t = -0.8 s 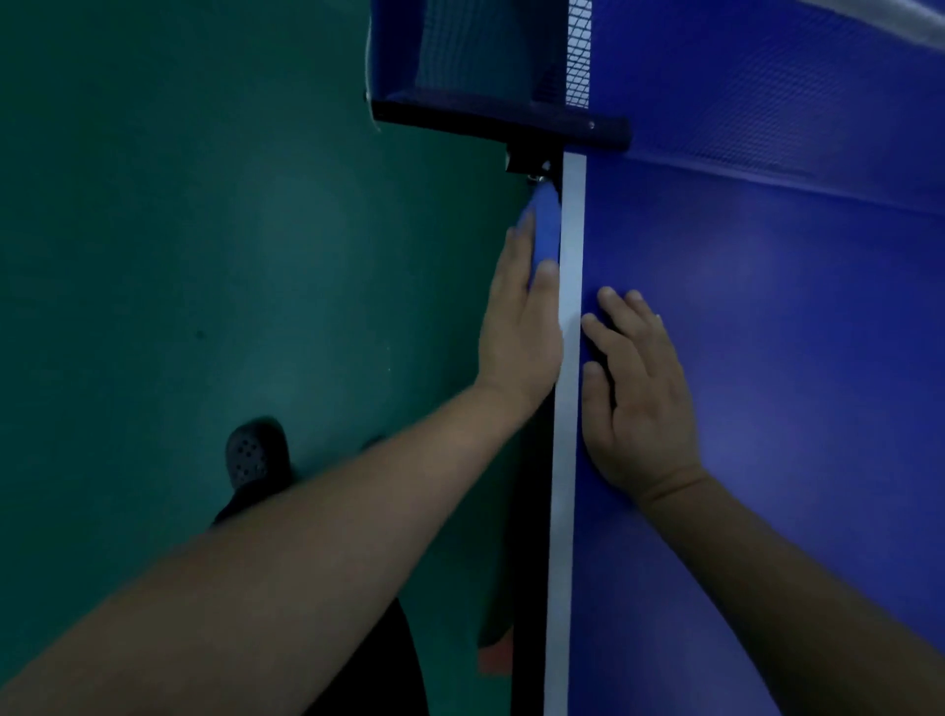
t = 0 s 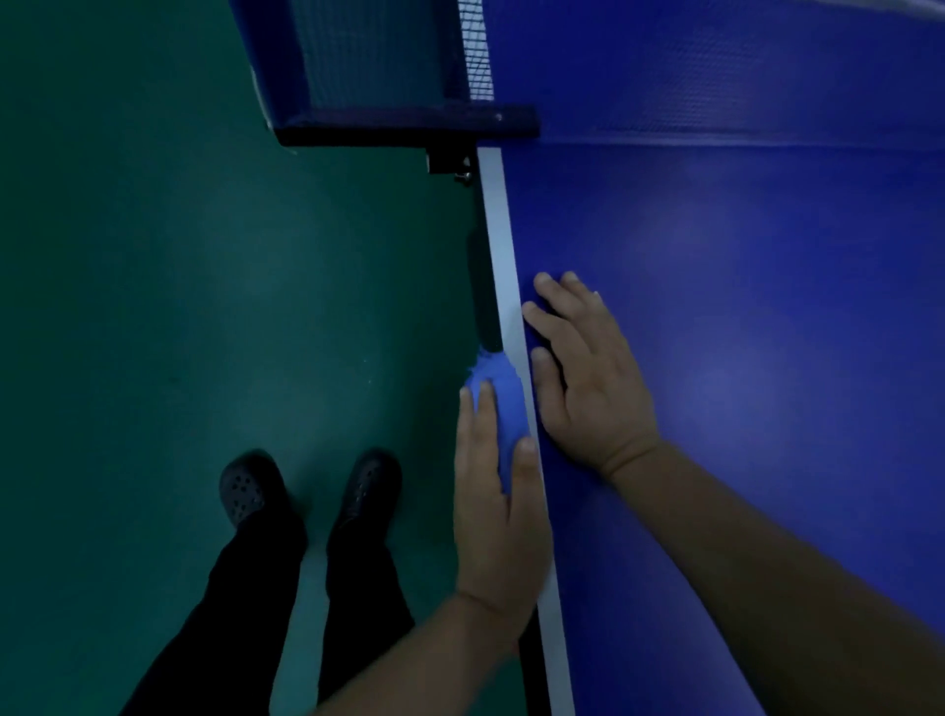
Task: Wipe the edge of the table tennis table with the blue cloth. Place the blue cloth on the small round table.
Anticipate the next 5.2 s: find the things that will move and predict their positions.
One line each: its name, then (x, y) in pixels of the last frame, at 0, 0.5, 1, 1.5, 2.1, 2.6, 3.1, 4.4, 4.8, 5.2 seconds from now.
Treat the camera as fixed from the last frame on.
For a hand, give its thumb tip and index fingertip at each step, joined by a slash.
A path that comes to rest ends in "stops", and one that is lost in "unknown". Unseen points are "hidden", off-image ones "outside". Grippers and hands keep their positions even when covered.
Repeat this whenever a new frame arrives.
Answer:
blue cloth: (499, 413) (625, 320) (569, 199) (556, 160) (534, 289) outside hidden hidden hidden hidden
left hand: (526, 437)/(487, 381) (616, 331)/(609, 277) (453, 216)/(432, 143) (441, 211)/(421, 139) (409, 219)/(419, 152) (437, 665)/(490, 584) unknown
right hand: (544, 342)/(533, 303) (586, 334)/(612, 287) (555, 214)/(577, 174) (538, 167)/(564, 125) (496, 292)/(536, 270) outside unknown

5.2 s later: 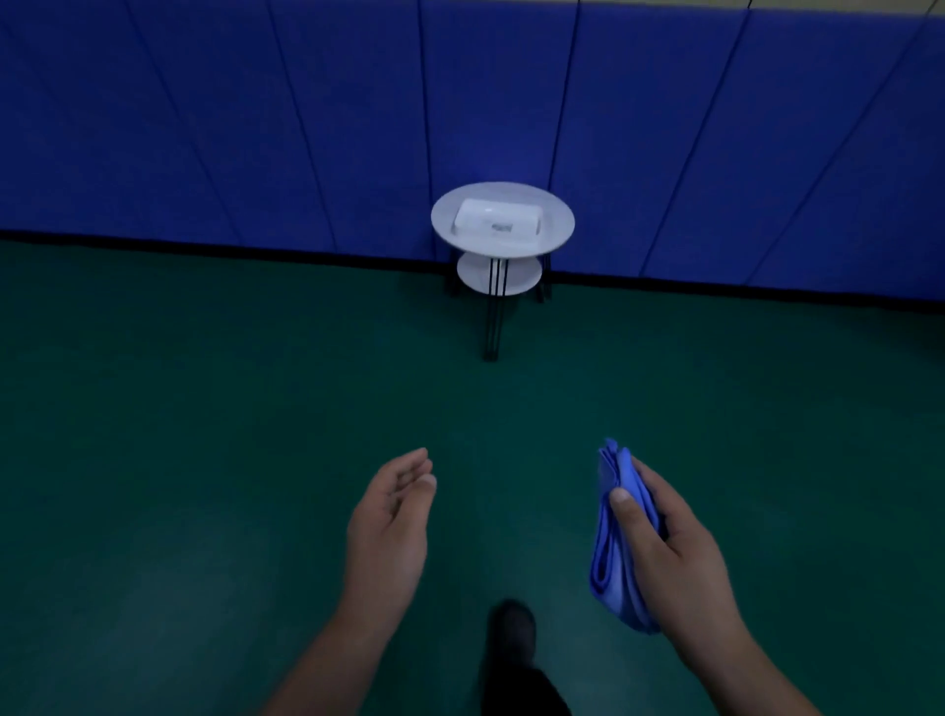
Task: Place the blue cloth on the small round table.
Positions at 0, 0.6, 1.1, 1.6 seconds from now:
blue cloth: (625, 537) (513, 209) (513, 147) (503, 208)
left hand: (428, 478)/(431, 455) (421, 202)/(423, 188) (463, 134)/(465, 129) (486, 171)/(485, 172)
right hand: (619, 493)/(621, 460) (510, 192)/(514, 184) (514, 141)/(515, 130) (503, 201)/(507, 201)

